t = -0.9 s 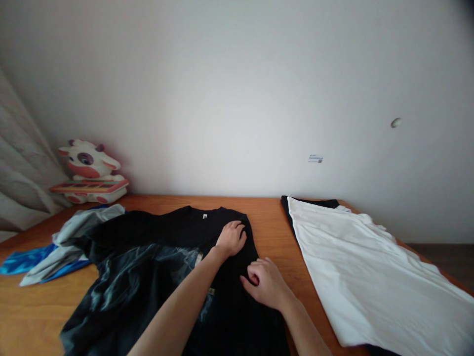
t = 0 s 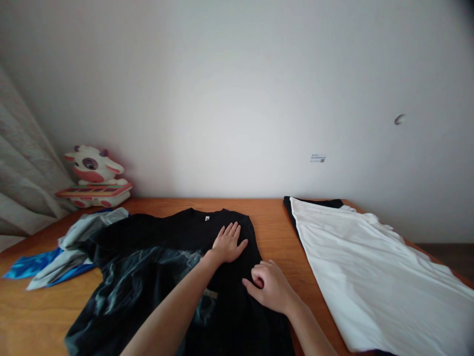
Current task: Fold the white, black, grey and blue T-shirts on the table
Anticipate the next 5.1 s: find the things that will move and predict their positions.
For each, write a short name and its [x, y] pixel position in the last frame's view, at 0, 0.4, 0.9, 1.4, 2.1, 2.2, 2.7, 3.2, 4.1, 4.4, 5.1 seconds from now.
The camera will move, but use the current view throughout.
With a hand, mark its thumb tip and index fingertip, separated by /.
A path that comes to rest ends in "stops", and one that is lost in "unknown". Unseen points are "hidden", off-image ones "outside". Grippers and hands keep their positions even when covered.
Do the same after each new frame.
left hand: [247, 241]/[241, 227] [245, 254]/[244, 238] [245, 253]/[242, 237] [248, 241]/[242, 228] [249, 230]/[241, 219] [249, 229]/[240, 218] [249, 226]/[238, 216] [245, 222]/[240, 217] [233, 255]/[240, 245] [219, 239]/[225, 234] [217, 250]/[230, 242]
right hand: [246, 279]/[260, 290] [245, 279]/[260, 289] [244, 279]/[260, 289] [244, 279]/[259, 290] [242, 279]/[259, 290] [242, 279]/[259, 290] [242, 279]/[259, 290] [242, 278]/[259, 289] [248, 258]/[253, 278] [242, 255]/[245, 261] [229, 259]/[237, 243]

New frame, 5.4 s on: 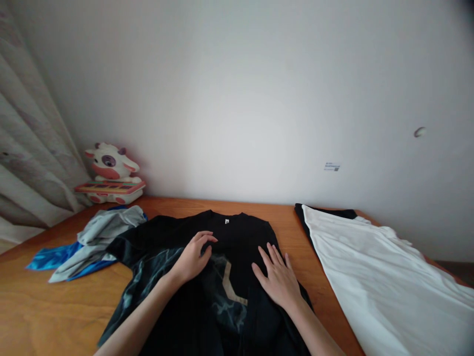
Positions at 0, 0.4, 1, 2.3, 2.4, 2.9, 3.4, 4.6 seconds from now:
black T-shirt with graphic print: [213, 283] [239, 280] [244, 280] [240, 280] [242, 279] stops
left hand: [210, 246]/[217, 243] [192, 241]/[196, 237] [210, 295]/[220, 258] [172, 244]/[179, 233] [166, 248]/[173, 233] [149, 236]/[156, 233] [203, 233]/[209, 226] [217, 226]/[219, 220]
right hand: [254, 265]/[260, 247] [282, 268]/[285, 250] [291, 272]/[290, 254] [209, 250]/[212, 238] [206, 252]/[207, 242] [210, 252]/[207, 248] [211, 253]/[206, 248] [222, 241]/[218, 239]

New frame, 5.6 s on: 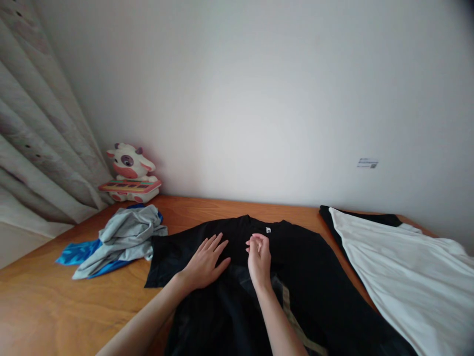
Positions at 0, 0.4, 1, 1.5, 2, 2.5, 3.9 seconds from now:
left hand: [226, 257]/[226, 240] [187, 240]/[189, 233] [164, 245]/[154, 240] [173, 236]/[161, 224] [165, 232]/[162, 219] [164, 233]/[162, 218] [196, 294]/[222, 260]
right hand: [253, 237]/[252, 237] [243, 241]/[244, 239] [222, 257]/[221, 254] [213, 270]/[210, 268] [194, 297]/[206, 328] [189, 303]/[177, 292] [220, 250]/[227, 234]

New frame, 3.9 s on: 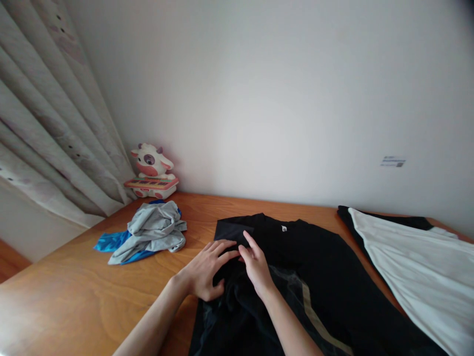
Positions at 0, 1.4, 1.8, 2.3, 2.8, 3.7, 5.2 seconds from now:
black T-shirt with graphic print: [283, 290] [285, 293] [286, 294] [286, 296] stops
left hand: [218, 284]/[242, 254] [230, 275]/[230, 270] [235, 275]/[231, 270] [225, 272]/[239, 265] [237, 273]/[235, 274] [213, 278]/[222, 273] [227, 281]/[219, 282]
right hand: [240, 244]/[244, 230] [241, 285]/[245, 284] [250, 312]/[246, 289] [245, 325]/[240, 324] [268, 244]/[271, 235] [267, 244]/[269, 239] [275, 245]/[275, 237]

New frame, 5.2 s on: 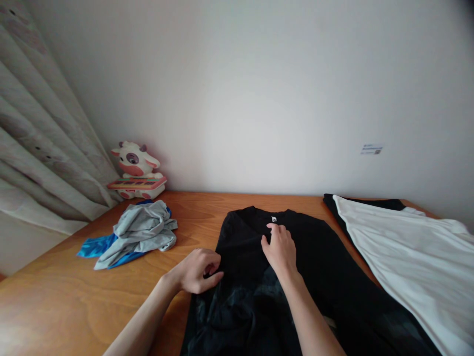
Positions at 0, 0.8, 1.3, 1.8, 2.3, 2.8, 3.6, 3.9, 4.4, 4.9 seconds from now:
left hand: [218, 274]/[210, 276] [232, 229]/[235, 223] [229, 214]/[232, 215] [225, 211]/[230, 212] [231, 219]/[236, 218] [232, 223]/[236, 220] [252, 277]/[248, 246] [235, 250]/[239, 246] [203, 273]/[215, 255] [207, 269]/[214, 258]
right hand: [264, 235]/[264, 228] [224, 275]/[221, 266] [218, 269]/[218, 265] [217, 269]/[216, 269] [247, 239]/[245, 238] [270, 234]/[271, 235] [268, 237]/[269, 233] [264, 237]/[263, 233] stops

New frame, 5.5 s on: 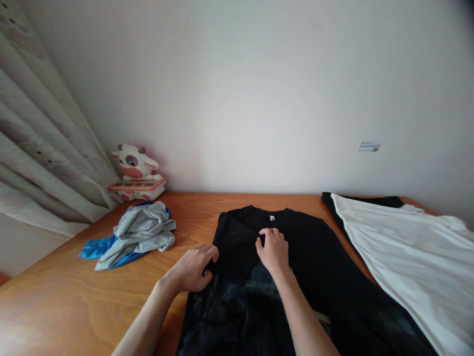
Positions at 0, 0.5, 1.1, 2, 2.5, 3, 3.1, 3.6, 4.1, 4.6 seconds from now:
left hand: [203, 273]/[214, 264] [207, 272]/[215, 265] [208, 271]/[215, 264] [219, 274]/[219, 268] [227, 263]/[226, 241] [236, 234]/[233, 223] [235, 234]/[234, 223] [245, 237]/[244, 231] [256, 241]/[254, 227] [248, 229]/[248, 219]
right hand: [261, 239]/[261, 234] [264, 239]/[261, 233] [262, 236]/[259, 231] [266, 237]/[260, 229] [263, 234]/[259, 228] [243, 246]/[239, 247] [243, 247]/[239, 247] [291, 243]/[283, 241] [281, 247]/[279, 234] [270, 235]/[272, 223]

